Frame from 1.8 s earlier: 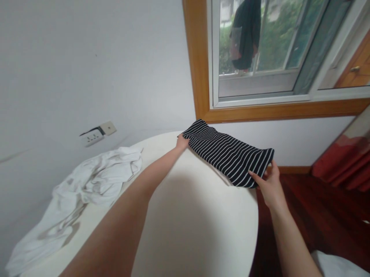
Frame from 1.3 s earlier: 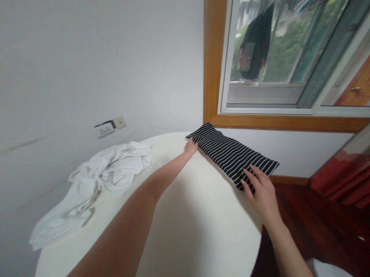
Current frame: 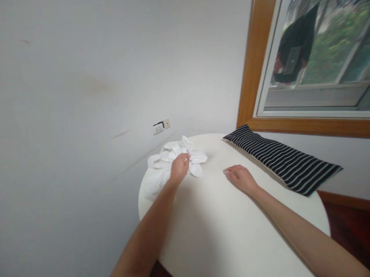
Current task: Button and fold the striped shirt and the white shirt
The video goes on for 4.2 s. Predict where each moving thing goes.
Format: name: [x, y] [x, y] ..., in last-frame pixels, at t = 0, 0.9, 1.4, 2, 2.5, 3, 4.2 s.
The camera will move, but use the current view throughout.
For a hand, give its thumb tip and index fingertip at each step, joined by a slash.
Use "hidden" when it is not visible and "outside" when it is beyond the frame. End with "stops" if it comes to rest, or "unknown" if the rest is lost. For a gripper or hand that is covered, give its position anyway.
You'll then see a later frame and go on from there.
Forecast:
white button-up shirt: [171, 164] [204, 173] [206, 174] [198, 174] [193, 177] [192, 174] [195, 169]
left hand: [188, 157]/[190, 155] [182, 156]/[182, 152] [198, 163]/[199, 155] [166, 166]/[167, 161] [218, 182]/[219, 172] [213, 171]/[212, 163] [202, 165]/[202, 160]
right hand: [229, 172]/[225, 172] [248, 157]/[245, 160] [230, 167]/[232, 156] [259, 161]/[251, 155] [251, 158]/[252, 149] [243, 173]/[250, 173] [258, 153]/[263, 142]

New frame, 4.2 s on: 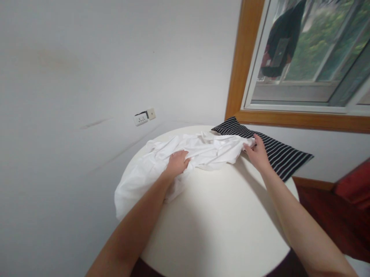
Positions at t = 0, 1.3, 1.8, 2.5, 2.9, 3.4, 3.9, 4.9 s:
white button-up shirt: [182, 162] [190, 157] [190, 169] [190, 188] [188, 178] [185, 175] [185, 167] [185, 173]
left hand: [190, 158]/[189, 153] [183, 158]/[185, 155] [194, 204]/[195, 204] [197, 164]/[190, 155] [191, 157]/[189, 150] [197, 160]/[193, 156] [198, 164]/[195, 157] [197, 171]/[196, 162]
right hand: [244, 145]/[249, 134] [235, 168]/[238, 174] [221, 171]/[216, 169] [207, 179]/[207, 165] [213, 181]/[208, 170] [222, 198]/[214, 184] [221, 164]/[222, 168] [231, 181]/[231, 185]

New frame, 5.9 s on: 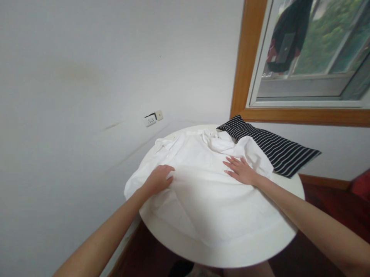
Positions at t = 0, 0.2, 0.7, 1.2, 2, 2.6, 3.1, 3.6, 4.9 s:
white button-up shirt: [201, 181] [201, 184] [204, 192] [205, 198] [208, 199] [210, 198] [205, 199] [205, 191] [206, 200]
left hand: [173, 175]/[175, 172] [169, 196]/[166, 196] [162, 214]/[152, 221] [205, 160]/[201, 153] [204, 156]/[202, 150] [203, 156]/[202, 151] [199, 150]/[200, 153] [203, 144]/[198, 144] [207, 157]/[203, 150]

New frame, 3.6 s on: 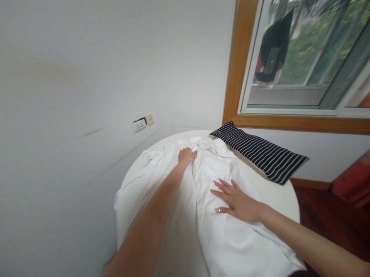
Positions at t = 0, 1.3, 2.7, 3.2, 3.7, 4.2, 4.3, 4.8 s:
white button-up shirt: [199, 204] [201, 215] [197, 216] [198, 220] [197, 219] [201, 218] stops
left hand: [196, 151]/[191, 152] [200, 165]/[196, 158] [200, 168]/[201, 161] stops
right hand: [219, 212]/[211, 192] [240, 232]/[227, 208] [216, 239]/[202, 217] outside outside [230, 184]/[230, 172] [234, 184]/[235, 173] [223, 180]/[221, 168]

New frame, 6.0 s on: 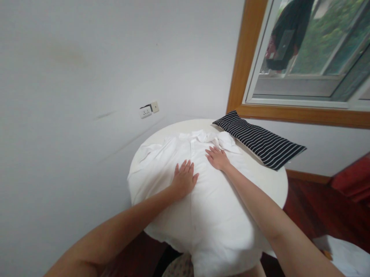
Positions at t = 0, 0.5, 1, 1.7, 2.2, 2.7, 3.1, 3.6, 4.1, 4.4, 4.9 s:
left hand: [199, 173]/[196, 163] [222, 201]/[216, 181] [203, 150]/[200, 144] [198, 155]/[196, 148] [199, 148]/[201, 143] [198, 151]/[199, 145] [198, 150]/[199, 144] [198, 150]/[199, 145] [199, 150]/[199, 144] [202, 147]/[201, 143] [209, 146]/[208, 141]

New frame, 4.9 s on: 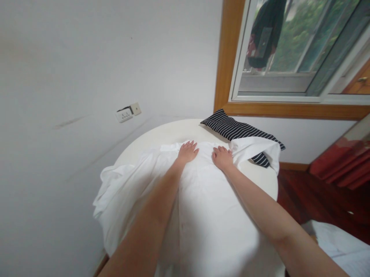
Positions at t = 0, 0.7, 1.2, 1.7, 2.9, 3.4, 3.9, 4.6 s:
white button-up shirt: [190, 204] [192, 206] [191, 207] [199, 209] [199, 206] [198, 205] [198, 205] [196, 201]
left hand: [198, 149]/[197, 144] [201, 163]/[199, 155] [204, 168]/[201, 158] [217, 170]/[212, 160] [167, 149]/[168, 143] [192, 156]/[193, 157] unknown
right hand: [213, 152]/[214, 147] [222, 153]/[219, 150] [219, 159]/[222, 153] [213, 156]/[211, 152] [207, 153]/[205, 147] [197, 159]/[194, 154] [198, 157]/[192, 152] [197, 157]/[190, 153]

